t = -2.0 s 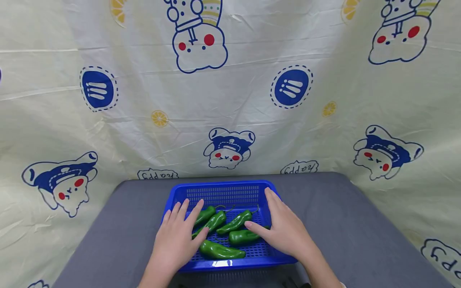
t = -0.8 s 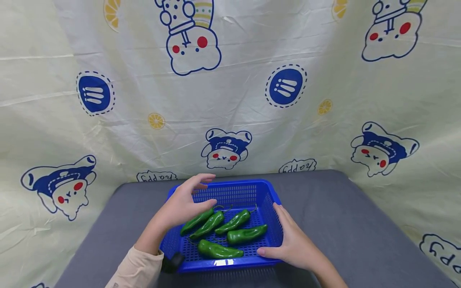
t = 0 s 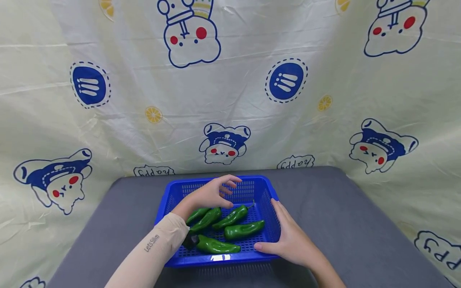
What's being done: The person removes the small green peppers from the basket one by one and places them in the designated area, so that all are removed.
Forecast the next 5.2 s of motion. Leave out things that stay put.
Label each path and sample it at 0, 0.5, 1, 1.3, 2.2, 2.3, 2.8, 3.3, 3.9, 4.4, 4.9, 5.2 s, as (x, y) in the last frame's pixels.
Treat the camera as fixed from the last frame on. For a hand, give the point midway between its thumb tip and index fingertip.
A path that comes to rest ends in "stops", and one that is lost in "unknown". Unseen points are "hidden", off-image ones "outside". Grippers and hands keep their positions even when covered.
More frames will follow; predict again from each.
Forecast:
small green pepper: (232, 218) (232, 218) (232, 218) (235, 218) (233, 220) (233, 216) (229, 199) (222, 190) (201, 188) (174, 188) (144, 194) (135, 202)
left hand: (246, 192) (243, 209) (242, 219) (245, 219) (246, 221) (246, 219) (246, 197) (239, 187) (219, 185) (194, 183) (165, 186) (155, 192)

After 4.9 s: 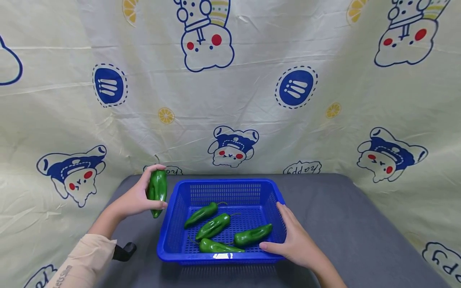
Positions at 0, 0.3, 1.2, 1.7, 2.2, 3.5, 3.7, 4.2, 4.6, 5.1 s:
small green pepper: (157, 190) (148, 198) (149, 226) (149, 234) (149, 234) (154, 227) stops
left hand: (176, 184) (166, 190) (167, 219) (168, 226) (169, 225) (173, 191) (179, 185) (210, 177) (224, 181) (220, 197)

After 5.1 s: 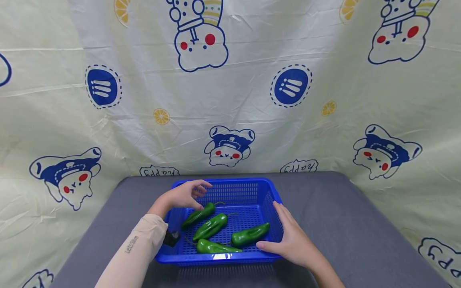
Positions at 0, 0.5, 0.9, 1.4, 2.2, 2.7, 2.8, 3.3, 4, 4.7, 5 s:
small green pepper: (199, 215) (199, 215) (199, 215) (200, 217) (203, 219) (203, 210) (202, 208) (202, 211) (205, 200) (167, 195) (149, 202)
left hand: (216, 197) (213, 206) (213, 213) (213, 216) (216, 222) (217, 213) (216, 212) (215, 214) (216, 205) (186, 196) (166, 202)

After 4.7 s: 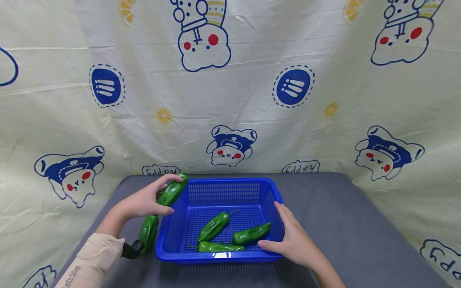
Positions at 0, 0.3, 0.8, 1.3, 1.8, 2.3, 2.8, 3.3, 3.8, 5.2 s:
small green pepper: (171, 193) (152, 200) (136, 220) (136, 238) (139, 243) (136, 239) stops
left hand: (188, 195) (168, 201) (152, 218) (149, 236) (150, 238) (143, 232) (174, 200) (216, 202) (225, 212) (231, 227)

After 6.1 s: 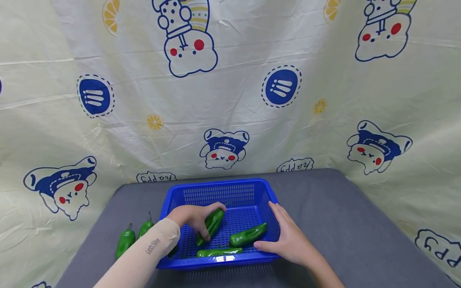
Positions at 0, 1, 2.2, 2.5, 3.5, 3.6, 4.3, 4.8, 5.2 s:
small green pepper: (211, 225) (204, 194) (139, 205) (120, 222) (114, 255) stops
left hand: (226, 224) (219, 190) (154, 198) (135, 212) (130, 243) (131, 243) (133, 242) (132, 226) (166, 208)

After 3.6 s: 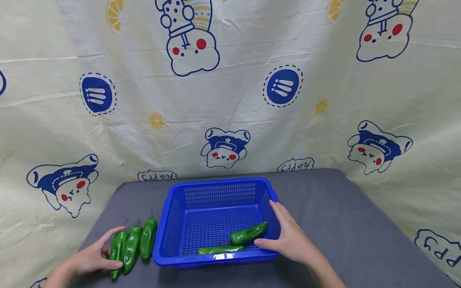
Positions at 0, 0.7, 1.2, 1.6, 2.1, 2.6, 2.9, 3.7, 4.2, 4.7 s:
left hand: (133, 241) (135, 240) (134, 223) (168, 206) (223, 199) (247, 217) (254, 227) (260, 234) (262, 239) (262, 240)

